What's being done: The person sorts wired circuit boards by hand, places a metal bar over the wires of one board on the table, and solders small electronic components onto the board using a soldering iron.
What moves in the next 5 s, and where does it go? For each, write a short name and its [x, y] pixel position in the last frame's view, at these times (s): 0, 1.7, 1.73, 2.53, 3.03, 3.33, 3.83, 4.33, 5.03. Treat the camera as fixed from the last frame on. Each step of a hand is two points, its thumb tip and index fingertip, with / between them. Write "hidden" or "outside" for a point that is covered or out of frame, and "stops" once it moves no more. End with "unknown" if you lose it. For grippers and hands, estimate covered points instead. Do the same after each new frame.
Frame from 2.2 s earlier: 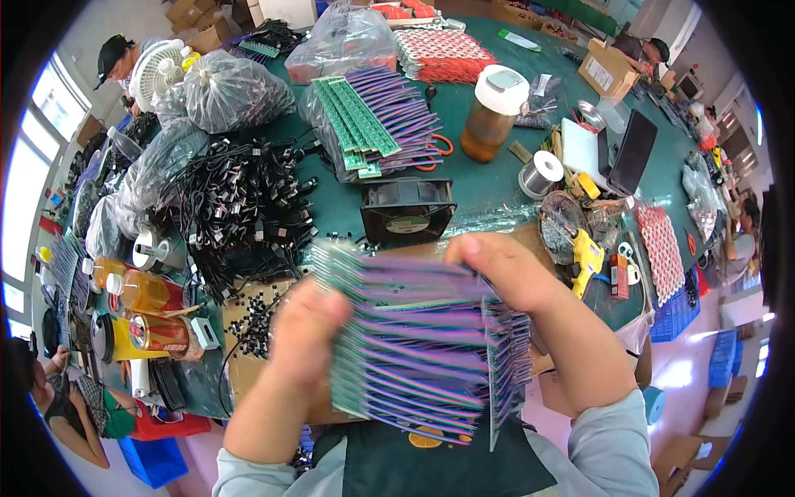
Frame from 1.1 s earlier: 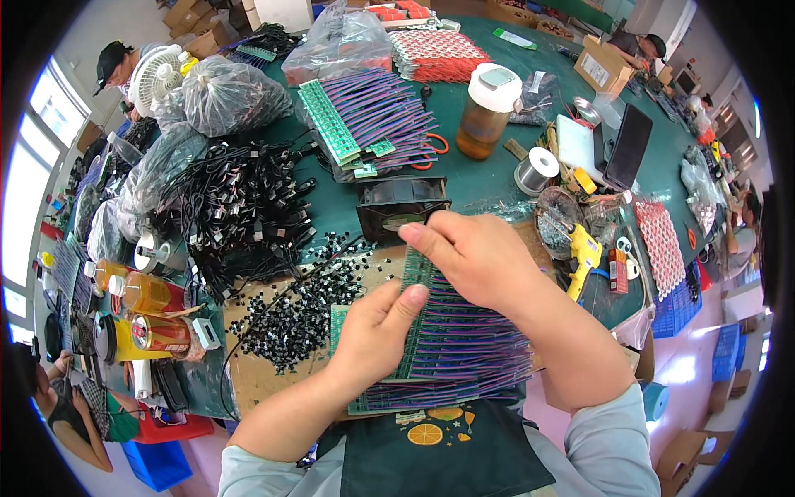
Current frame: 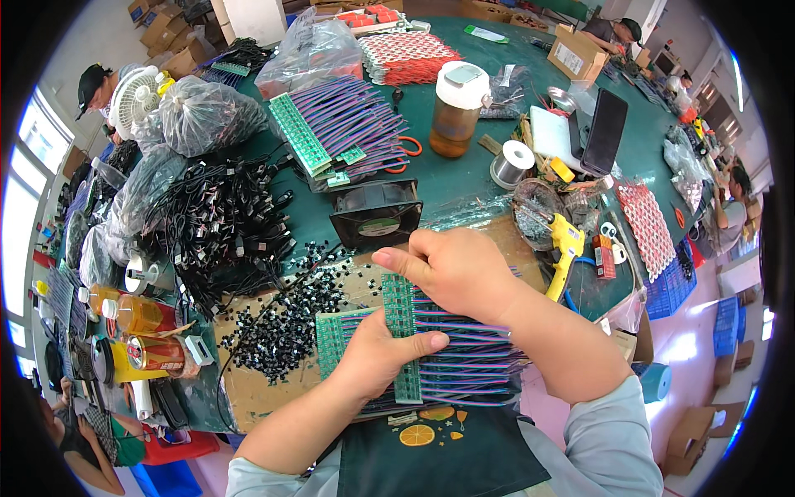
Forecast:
green circuit board section with purple wires: [445, 344] [435, 355] [434, 354] [442, 321] [336, 203] [336, 106] [334, 124] stops
single green circuit strip with purple wires: hidden hidden hidden hidden [460, 338] [448, 346] [444, 344] [429, 303] [325, 126]
left hand: [445, 336]/[439, 305] [423, 355]/[431, 316] [418, 354]/[427, 312] [436, 341]/[456, 289] [313, 179]/[321, 158] [309, 73]/[313, 76] [315, 156]/[296, 148] [366, 305]/[365, 300] [278, 123]/[261, 113]
right hand: [383, 257]/[425, 272] [406, 265]/[394, 276] [406, 260]/[398, 272] [405, 181]/[425, 209] [484, 220]/[485, 213] [454, 332]/[452, 292] [454, 330]/[453, 308] [479, 283]/[479, 272] [401, 329]/[405, 302]

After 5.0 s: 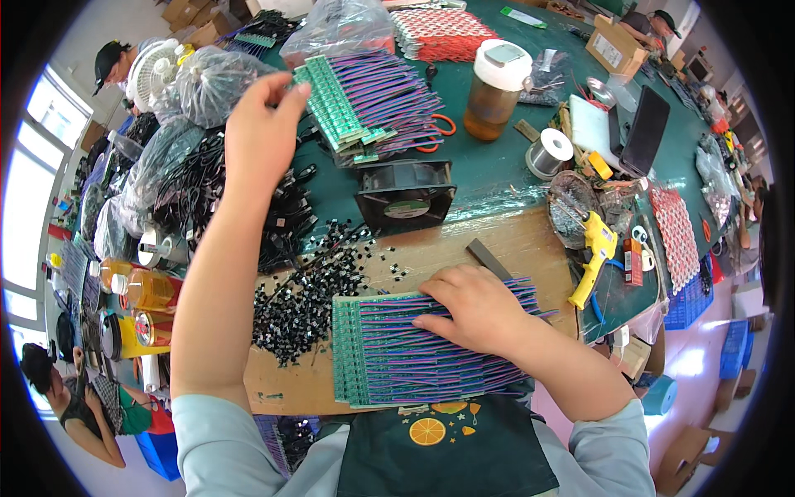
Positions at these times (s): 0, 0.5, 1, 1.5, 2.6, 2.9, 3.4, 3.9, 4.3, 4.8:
green circuit board panel with purple wires: [416, 352] [401, 357] [405, 371] [413, 374] [424, 395] [393, 354] [436, 358] [432, 392] [281, 212] [363, 94]
green circuit board section with purple wires: hidden hidden hidden hidden hidden hidden hidden [483, 399] [449, 379] [454, 358]
left hand: [304, 94]/[287, 83] [354, 348]/[342, 333] [358, 350]/[362, 361] [356, 343]/[367, 367] [348, 339]/[386, 325] [296, 302]/[319, 299] [370, 324]/[397, 316] [380, 342]/[408, 322] [216, 169]/[258, 149] [325, 56]/[294, 60]
right hand: [423, 319]/[430, 290] [429, 332]/[440, 310] [415, 321]/[437, 309] [418, 310]/[442, 310] [409, 341]/[419, 341] [455, 299]/[467, 297] [413, 306]/[434, 289] [407, 320]/[416, 317] [426, 318]/[426, 311] [429, 318]/[435, 302]

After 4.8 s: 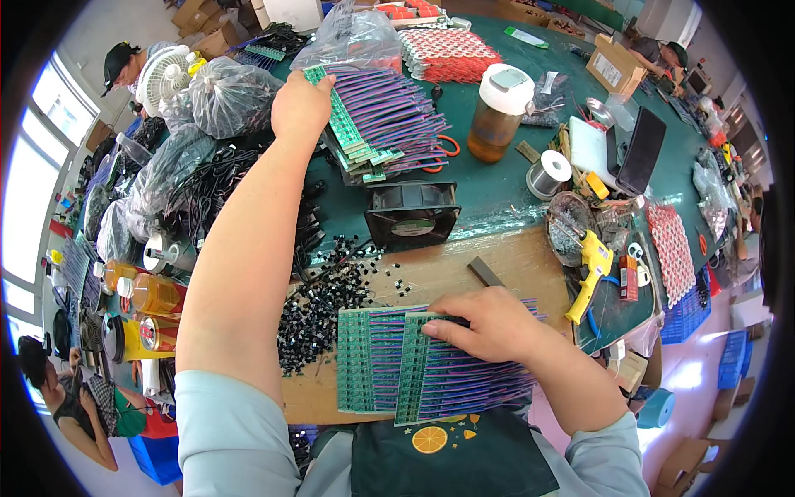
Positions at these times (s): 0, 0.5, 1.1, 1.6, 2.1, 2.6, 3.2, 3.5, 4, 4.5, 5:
green circuit board section with purple wires: [453, 370] [446, 353] [433, 389] [451, 384] [453, 386] [441, 394] [455, 377] [454, 377] [459, 379] [466, 401] [412, 358]
left hand: [332, 75]/[301, 77] [415, 308]/[424, 312] [364, 327]/[403, 328] [413, 343]/[426, 324] [409, 355]/[435, 336] [381, 346]/[415, 333] [421, 333]/[434, 320] [415, 327]/[435, 324] [429, 336]/[440, 331] [425, 348]/[449, 341] [335, 310]/[362, 301]
right hand: [430, 332]/[435, 317] [425, 301]/[443, 283] [445, 302]/[452, 310] [394, 321]/[432, 305] [424, 324]/[453, 321] [433, 318]/[448, 324] [407, 297]/[434, 294] [428, 303]/[449, 310] [413, 294]/[442, 308] [414, 326]/[428, 326] [487, 293]/[483, 290]

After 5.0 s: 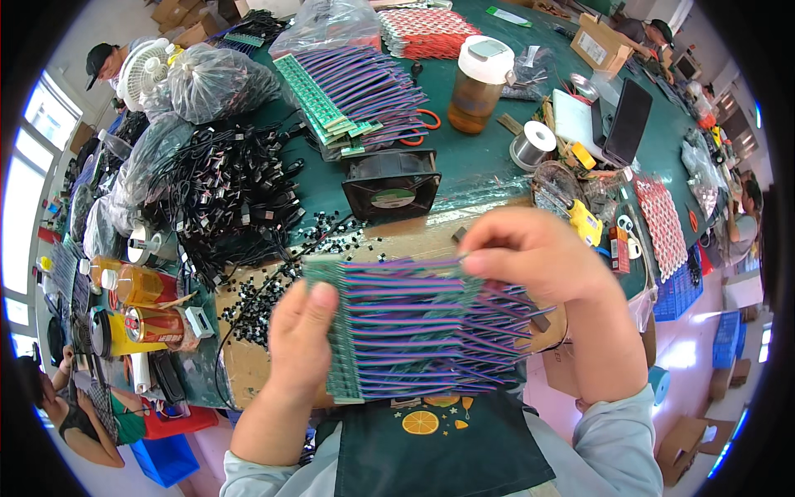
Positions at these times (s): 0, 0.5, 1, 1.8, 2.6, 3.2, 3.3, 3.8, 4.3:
green circuit board section with purple wires: [397, 329] [439, 326] [349, 73] [340, 84] stops
green circuit board panel with purple wires: [347, 311] [347, 311] [347, 311] [393, 345] [389, 371] [385, 367] [397, 369] [408, 369] [384, 361]
left hand: [315, 283]/[344, 273] [415, 289]/[418, 259] [320, 35]/[293, 48] [333, 294]/[331, 304] [344, 334]/[375, 331] [366, 345]/[369, 325] [389, 347]/[385, 326] [391, 353]/[402, 335] [336, 339]/[361, 314]
right hand: [474, 259]/[469, 257] [414, 241]/[423, 216] [424, 298]/[422, 277] [383, 301]/[392, 295] [371, 312]/[390, 312] [350, 320]/[375, 291] [353, 317]/[378, 288] [389, 327]/[416, 300] [412, 307]/[427, 292]

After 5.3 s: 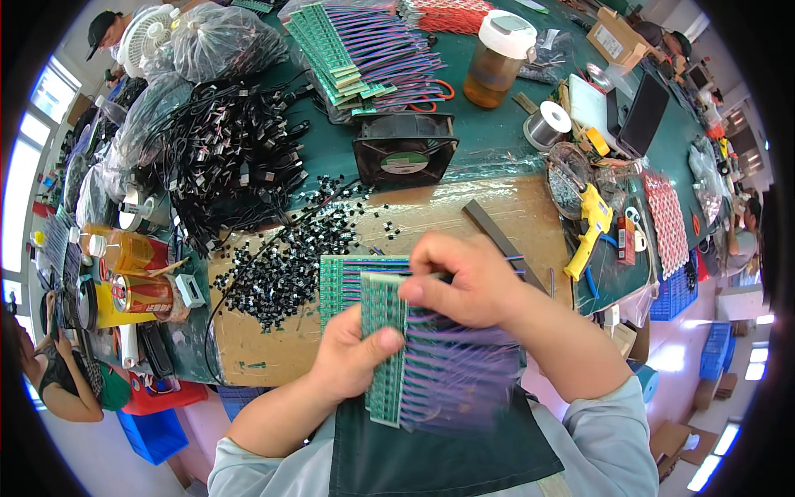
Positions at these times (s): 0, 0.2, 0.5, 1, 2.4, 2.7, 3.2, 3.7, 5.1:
green circuit board panel with purple wires: [429, 358] [392, 344] [313, 51] [361, 48] [357, 43] [357, 43] [357, 43] [357, 43] hidden
green circuit board section with purple wires: hidden [479, 362] [461, 344] [431, 316] [412, 323] [436, 335] [444, 340] [438, 356] [390, 103]
left hand: [394, 330]/[410, 301] [347, 304]/[366, 267] [253, 16]/[286, 14] [324, 4]/[278, 20] [299, 261]/[331, 269] [371, 278]/[393, 280] [412, 296]/[414, 286] [402, 312]/[421, 294] [369, 37]/[370, 40]
right hand: [400, 291]/[424, 275] [436, 270]/[432, 269] [425, 269]/[440, 263] [416, 283]/[416, 258] [451, 247]/[466, 254] [383, 270]/[415, 248] [390, 268]/[413, 250] [392, 293]/[399, 269] [601, 181]/[606, 138]

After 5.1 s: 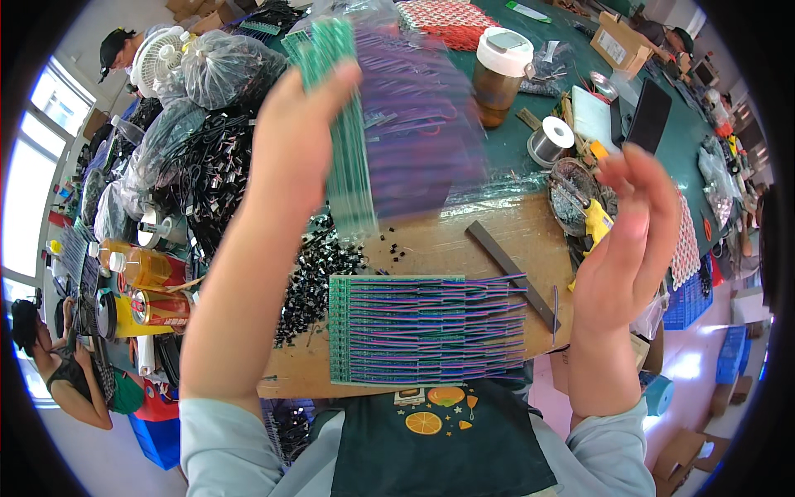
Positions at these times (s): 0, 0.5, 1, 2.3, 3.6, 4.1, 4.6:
green circuit board section with purple wires: [385, 130] [366, 75] [353, 63] stops
green circuit board panel with purple wires: [416, 329] [416, 329] [416, 329] [399, 377] [406, 367] [434, 359] [431, 386]
left hand: [354, 70]/[359, 70] [336, 34]/[293, 10] [306, 228]/[288, 214] [312, 352]/[362, 336] [315, 339]/[356, 317] [391, 325]/[408, 314] [369, 358]/[402, 330]
right hand: [585, 206]/[593, 157] [416, 304]/[417, 278] [400, 300]/[412, 276] [396, 319]/[417, 317] [432, 276]/[444, 283] [383, 297]/[416, 291] [395, 301]/[410, 302]

